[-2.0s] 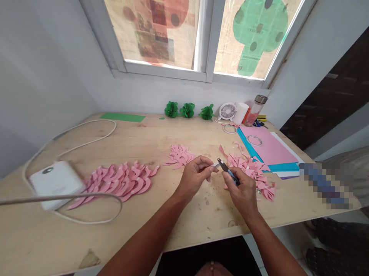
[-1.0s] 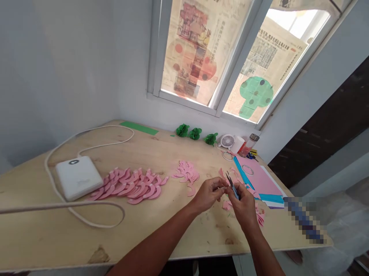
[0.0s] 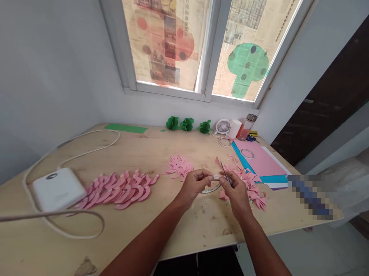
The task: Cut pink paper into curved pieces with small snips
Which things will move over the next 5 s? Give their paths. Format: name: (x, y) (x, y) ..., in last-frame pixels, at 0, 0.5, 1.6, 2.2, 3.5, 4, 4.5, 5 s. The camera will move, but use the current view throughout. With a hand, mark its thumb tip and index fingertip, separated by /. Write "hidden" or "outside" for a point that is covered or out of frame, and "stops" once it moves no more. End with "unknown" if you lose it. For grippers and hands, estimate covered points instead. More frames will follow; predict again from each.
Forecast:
small blue-handled snips: (226, 176) (222, 182) (218, 179) (218, 180) (218, 179) (220, 179) (222, 175) (222, 174)
right hand: (220, 177)/(220, 174) (224, 178)/(216, 184) (215, 182)/(213, 188) (216, 182)/(215, 188) (214, 182)/(212, 186) (215, 180)/(215, 185) (216, 176)/(215, 179) (216, 175)/(216, 180)

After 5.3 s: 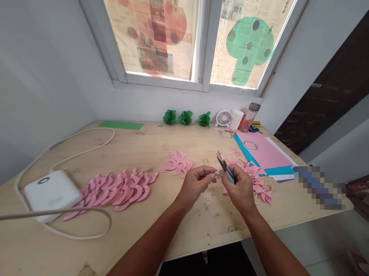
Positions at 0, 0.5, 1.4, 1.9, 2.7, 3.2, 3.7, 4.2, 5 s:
small blue-handled snips: (227, 170) (226, 174) (222, 175) (223, 175) (222, 176) (221, 176) (223, 176) (236, 174) (243, 172)
thin tape roll: hidden (211, 178) (209, 179) (209, 178) (209, 179) (209, 180) hidden hidden (216, 163)
small white piece of tape: hidden hidden hidden hidden hidden hidden hidden (232, 166) (240, 164)
left hand: (217, 175)/(219, 174) (212, 172)/(211, 175) (214, 174)/(212, 177) (211, 172)/(211, 173) (215, 175)/(214, 177) (215, 175)/(214, 177) (217, 176)/(217, 177) (225, 179)/(224, 182) (226, 169)/(228, 167)
right hand: (221, 173)/(223, 179) (220, 176)/(220, 172) (218, 177)/(218, 182) (219, 178)/(220, 183) (218, 179)/(219, 184) (218, 179)/(220, 184) (219, 180)/(223, 185) (234, 177)/(236, 180) (240, 175)/(241, 179)

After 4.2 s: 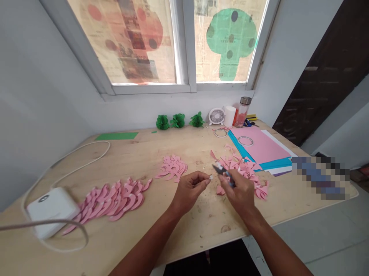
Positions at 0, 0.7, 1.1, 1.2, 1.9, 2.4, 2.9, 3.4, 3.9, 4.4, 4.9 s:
small blue-handled snips: (224, 173) (233, 170) (234, 171) (234, 170) (225, 170) (198, 175) (196, 180) stops
small white piece of tape: (219, 166) (229, 162) (230, 162) (230, 161) (220, 161) (194, 167) (192, 173) (192, 177) stops
left hand: (211, 181)/(211, 183) (219, 168)/(221, 166) (220, 168)/(221, 161) (220, 168)/(221, 162) (204, 179)/(208, 178) (181, 173)/(183, 170) (183, 176)/(185, 173) (187, 180)/(190, 177) (187, 181)/(191, 178) (187, 180)/(190, 181) (188, 180)/(189, 182)
right hand: (221, 177)/(225, 180) (229, 174)/(232, 177) (229, 173)/(233, 178) (229, 173)/(234, 179) (220, 172)/(225, 177) (196, 177)/(203, 177) (195, 182)/(203, 181) (193, 184)/(201, 183) stops

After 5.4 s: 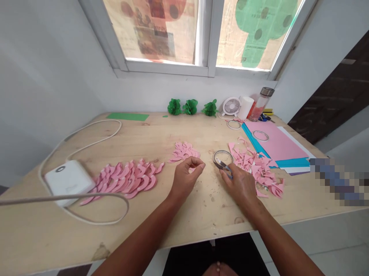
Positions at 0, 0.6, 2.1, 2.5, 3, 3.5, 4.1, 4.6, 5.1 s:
small blue-handled snips: (225, 168) (231, 170) (242, 184) stops
small white piece of tape: (204, 165) (206, 166) (209, 169) (209, 170) (208, 171) (208, 171) (208, 167) (209, 166) (211, 168)
left hand: (203, 165)/(203, 168) (207, 167)/(205, 170) (209, 169)/(210, 172) (207, 170)/(208, 173) (207, 171)/(208, 175) (206, 171)/(207, 174) (206, 166)/(207, 171) (206, 167)/(209, 169) (208, 169)/(213, 168)
right hand: (223, 171)/(228, 173) (234, 174)/(235, 173) (211, 172)/(213, 174) (212, 171)/(211, 173) (212, 171)/(210, 172) (213, 172)/(212, 175) (214, 168)/(213, 169) (215, 171)/(212, 164) (215, 171)/(211, 164)

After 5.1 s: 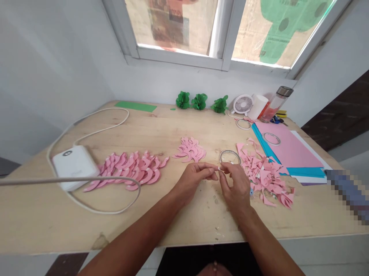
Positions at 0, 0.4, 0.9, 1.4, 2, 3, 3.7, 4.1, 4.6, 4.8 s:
left hand: (216, 170)/(220, 169) (215, 171)/(220, 171) (216, 170)/(217, 174) (216, 171)/(214, 178) (215, 173)/(212, 177) (216, 173)/(217, 177) (207, 169)/(210, 169) (191, 158)/(189, 158) (192, 159)/(194, 157) (192, 159)/(194, 156)
right hand: (223, 173)/(219, 166) (225, 172)/(222, 162) (223, 170)/(226, 159) (221, 175)/(220, 163) (219, 175)/(217, 166) (220, 175)/(221, 162) stops

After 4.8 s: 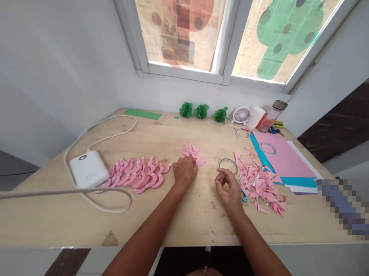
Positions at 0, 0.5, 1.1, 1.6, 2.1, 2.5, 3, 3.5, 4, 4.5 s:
curved pink paper piece: hidden hidden (204, 178) (202, 185) (203, 186) (206, 189) (209, 189) (207, 189) (206, 184) (205, 183)
left hand: (193, 166)/(195, 163) (194, 165)/(197, 163) (204, 170)/(202, 169) (204, 170)/(203, 170) (205, 170)/(205, 171) (205, 172)/(205, 172) (206, 172)/(206, 173) (207, 171)/(206, 173) stops
right hand: (218, 182)/(218, 170) (218, 182)/(218, 171) (214, 172)/(216, 161) (208, 172)/(209, 160) stops

